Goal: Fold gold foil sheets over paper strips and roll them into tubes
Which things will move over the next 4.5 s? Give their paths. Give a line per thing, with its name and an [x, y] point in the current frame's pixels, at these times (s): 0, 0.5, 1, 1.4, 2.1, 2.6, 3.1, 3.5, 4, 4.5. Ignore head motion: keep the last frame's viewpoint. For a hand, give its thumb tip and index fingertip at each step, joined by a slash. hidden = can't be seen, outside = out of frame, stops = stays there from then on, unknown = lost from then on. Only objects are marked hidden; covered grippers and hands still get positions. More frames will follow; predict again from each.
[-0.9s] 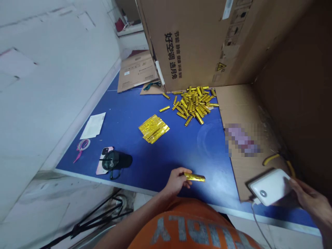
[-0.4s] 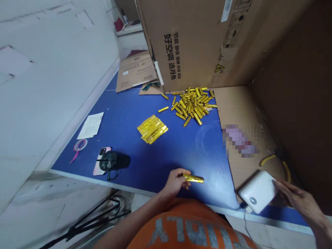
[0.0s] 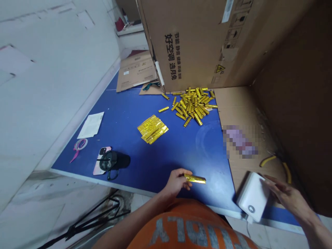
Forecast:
folded gold foil strip: [195, 178] [197, 178] [199, 180] [198, 179] [197, 173] [199, 177] [203, 186] [204, 182] [198, 166] [196, 163]
left hand: [189, 180]/[192, 175] [191, 178]/[193, 174] [191, 181]/[195, 174] [191, 173]/[193, 171] [190, 167]/[190, 170] [191, 172]/[193, 177] [198, 179]/[200, 183] [195, 173]/[197, 178] [189, 158]/[190, 164] [190, 167]/[191, 160]

